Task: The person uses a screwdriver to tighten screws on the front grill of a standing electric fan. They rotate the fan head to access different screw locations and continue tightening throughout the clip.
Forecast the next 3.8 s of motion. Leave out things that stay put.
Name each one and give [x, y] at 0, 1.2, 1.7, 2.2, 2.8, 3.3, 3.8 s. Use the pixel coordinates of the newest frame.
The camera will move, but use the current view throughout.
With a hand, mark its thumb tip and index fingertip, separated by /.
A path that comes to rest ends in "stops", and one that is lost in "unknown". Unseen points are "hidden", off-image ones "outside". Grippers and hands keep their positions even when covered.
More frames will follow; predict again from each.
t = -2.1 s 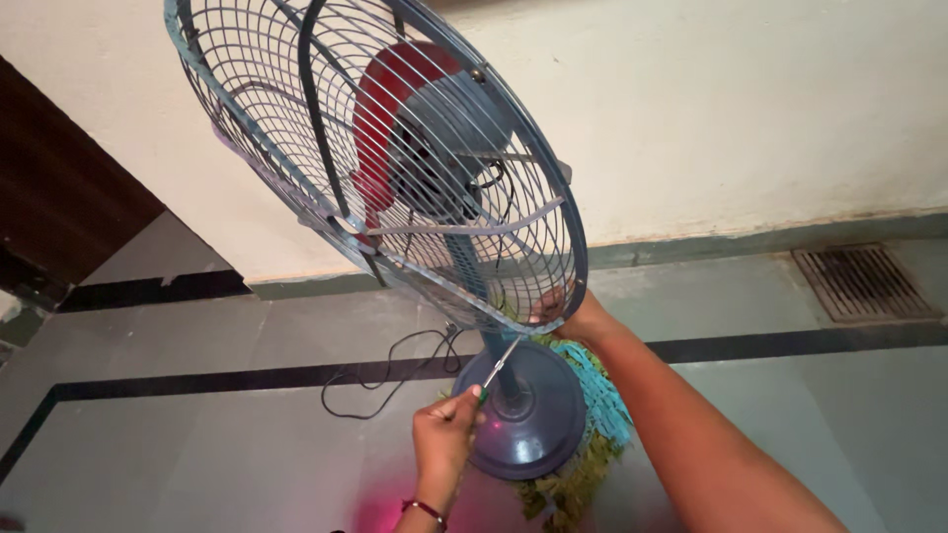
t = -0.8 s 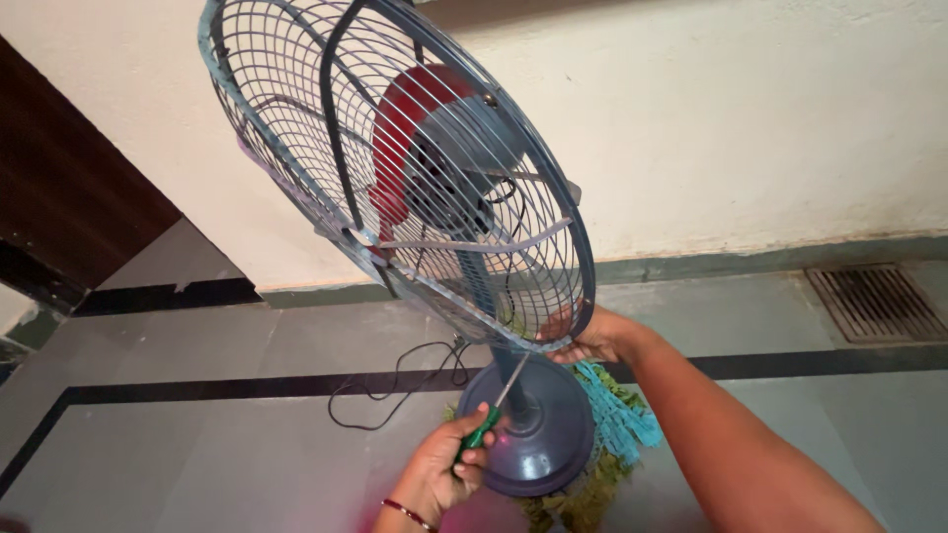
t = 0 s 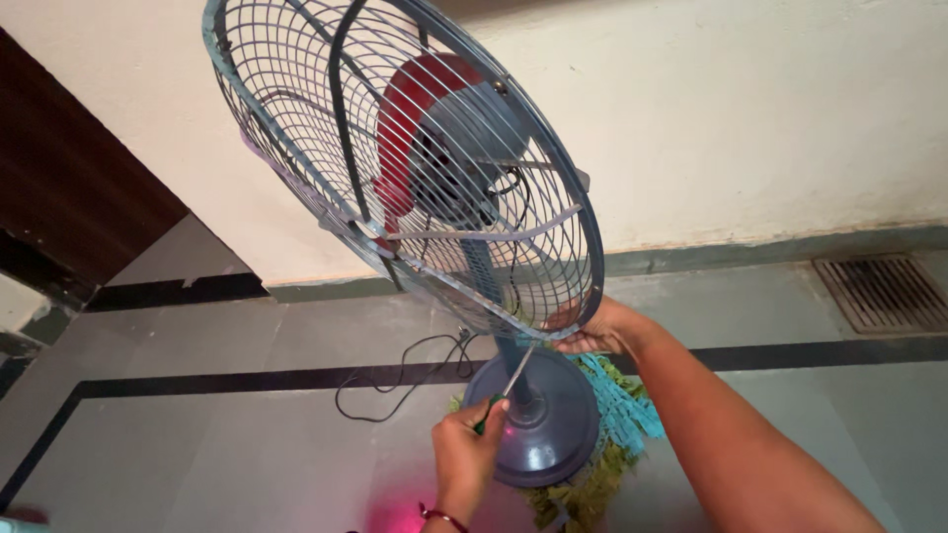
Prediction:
left hand: [504, 404]/[493, 400] [488, 394]/[512, 419] [503, 403]/[504, 428] [502, 409]/[491, 425] [486, 396]/[510, 418] [487, 393]/[507, 415] [498, 394]/[510, 421]

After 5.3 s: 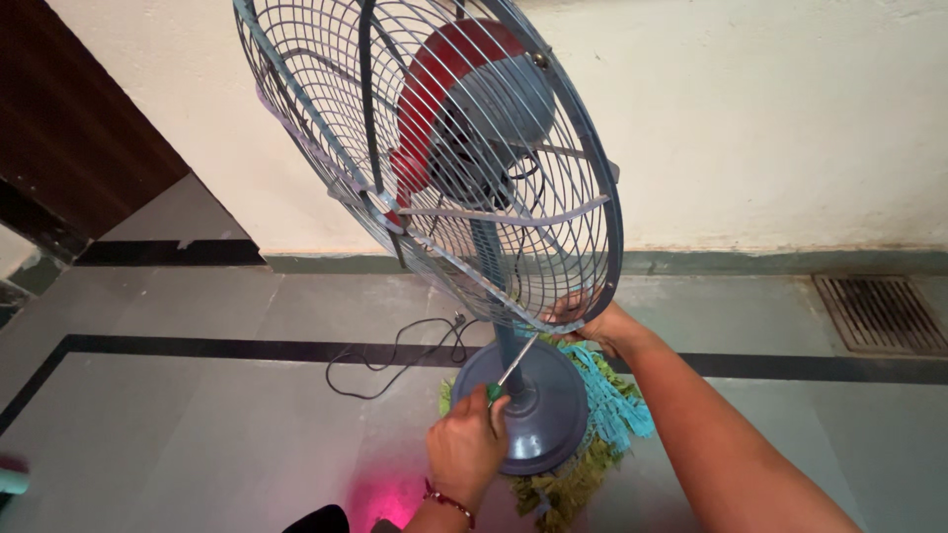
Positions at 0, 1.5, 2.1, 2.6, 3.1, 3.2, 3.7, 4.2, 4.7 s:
green-handled screwdriver: [502, 381] [503, 380] [494, 400] [366, 349] [274, 138] [256, 100] outside outside outside
grey standing fan with red blades: [446, 154] [445, 159] [454, 160] [447, 147] [444, 155] [447, 157] [456, 165] [455, 165] [465, 162]
left hand: [503, 398]/[484, 389] [503, 384]/[497, 385] [491, 414]/[481, 398] [398, 358]/[389, 371] [328, 176]/[307, 161] [307, 138]/[289, 124] [271, 5]/outside [270, 3]/outside [277, 8]/outside
right hand: [553, 311]/[550, 314] [550, 308]/[551, 316] [559, 317]/[557, 319] [640, 245]/[632, 237] [573, 200]/[624, 145] [574, 205]/[625, 147] [577, 222]/[629, 160] [597, 219]/[640, 162] [617, 197]/[650, 150]

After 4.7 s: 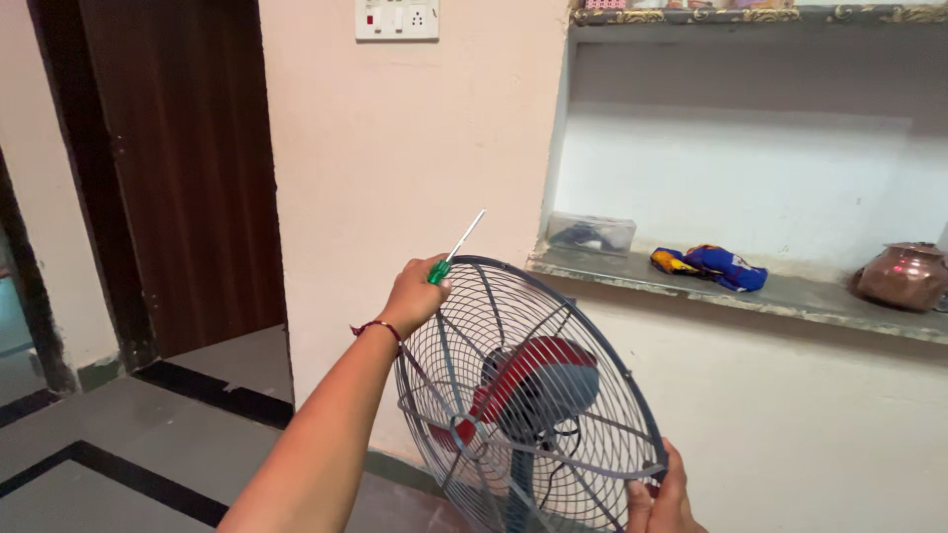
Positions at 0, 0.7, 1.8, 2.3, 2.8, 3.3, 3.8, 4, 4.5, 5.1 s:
green-handled screwdriver: [450, 258] [501, 282] [442, 289] [426, 342] [488, 376] [495, 401] [484, 391] [485, 390] [545, 414] [624, 496]
grey standing fan with red blades: [524, 407] [574, 421] [569, 426] [578, 424] [610, 439] [620, 461] [634, 450] [634, 450] [634, 450] [626, 450]
left hand: [445, 283]/[448, 257] [492, 314]/[500, 289] [445, 323]/[441, 295] [428, 372]/[429, 362] [482, 410]/[478, 398] [499, 444]/[489, 424] [498, 421]/[496, 409] [497, 414]/[495, 400] [502, 404]/[523, 413] [524, 390]/[532, 380]
right hand: [641, 478]/[671, 447] [748, 460]/[761, 439] [719, 430]/[755, 394] [667, 407]/[729, 345] [724, 391]/[770, 330] [739, 406]/[775, 344] [606, 482]/[620, 442] [523, 494]/[528, 454] [567, 469]/[569, 432] [653, 531]/[662, 504]

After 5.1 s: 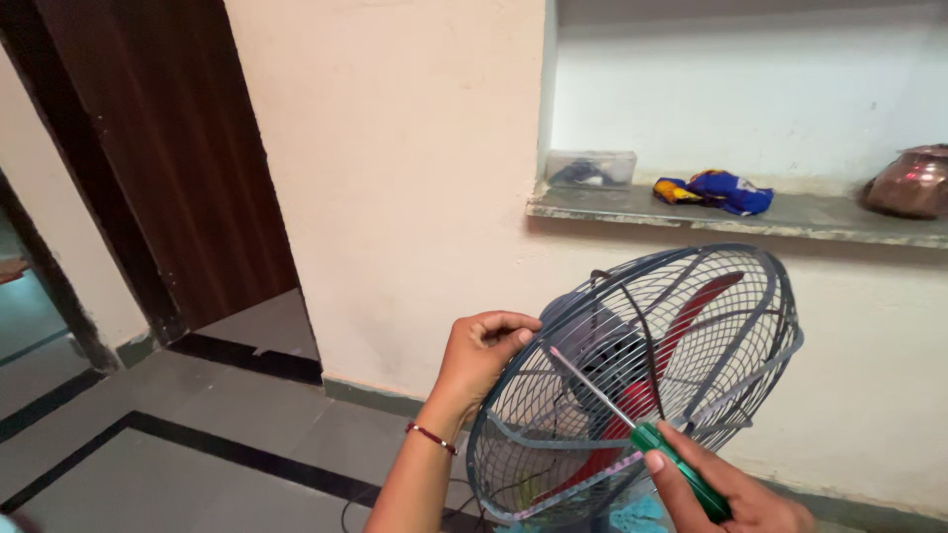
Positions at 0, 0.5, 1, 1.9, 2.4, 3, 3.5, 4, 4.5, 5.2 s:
green-handled screwdriver: [634, 426] [623, 427] [625, 433] [622, 432] [617, 430] [607, 431] [610, 429] [604, 432] [603, 427] [599, 435]
right hand: [662, 455]/[670, 431] [648, 448]/[656, 424] [654, 453]/[661, 430] [642, 461]/[656, 441] [636, 458]/[651, 442] [663, 453]/[639, 446] [630, 477]/[648, 453] [633, 446]/[634, 441] [606, 452]/[626, 430] [634, 441]/[616, 447]

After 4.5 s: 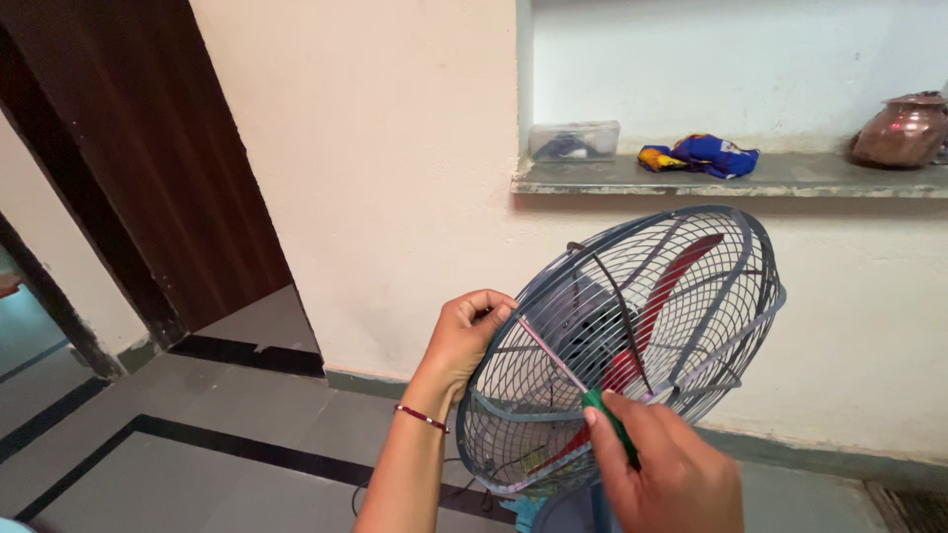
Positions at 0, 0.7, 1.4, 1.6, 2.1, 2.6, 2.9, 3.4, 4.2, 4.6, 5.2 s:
green-handled screwdriver: [585, 391] [584, 401] [605, 391] [603, 393] [594, 395] [593, 395] [595, 393] [591, 392] [588, 392] stops
right hand: [589, 415]/[608, 393] [619, 404]/[602, 411] [619, 420]/[620, 386] [623, 423]/[629, 395] [613, 402]/[617, 387] [593, 432]/[615, 390] [596, 421]/[608, 385] [621, 394]/[603, 399] [597, 427]/[609, 395] [591, 420]/[605, 384] [620, 402]/[584, 412]

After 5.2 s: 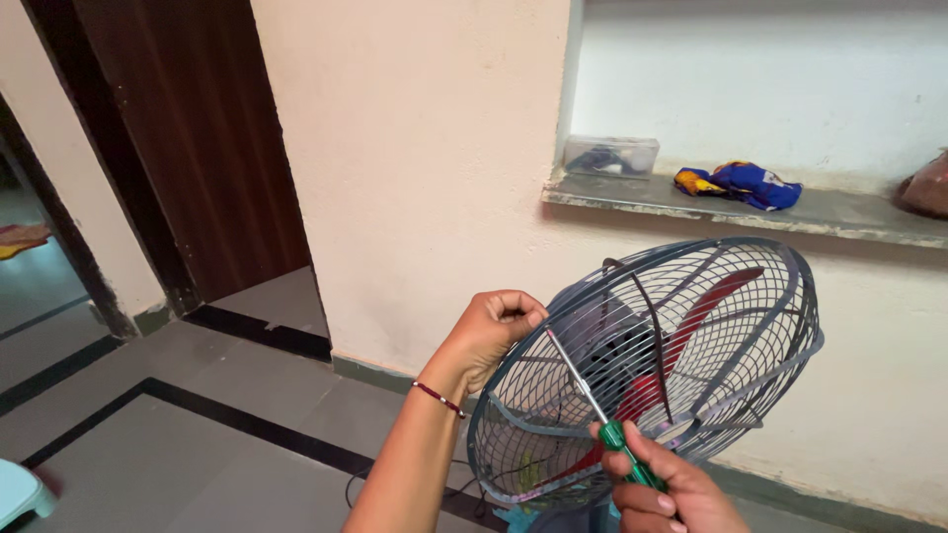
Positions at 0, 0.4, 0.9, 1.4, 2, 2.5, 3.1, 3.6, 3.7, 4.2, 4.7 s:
right hand: [639, 430]/[600, 435] [603, 457]/[623, 424] [624, 450]/[638, 425] [627, 437]/[641, 418] [622, 446]/[637, 425] [619, 441]/[633, 423] [605, 448]/[618, 413] [629, 434]/[620, 424] [646, 428]/[620, 429] [629, 427]/[592, 440] [606, 439]/[623, 402]

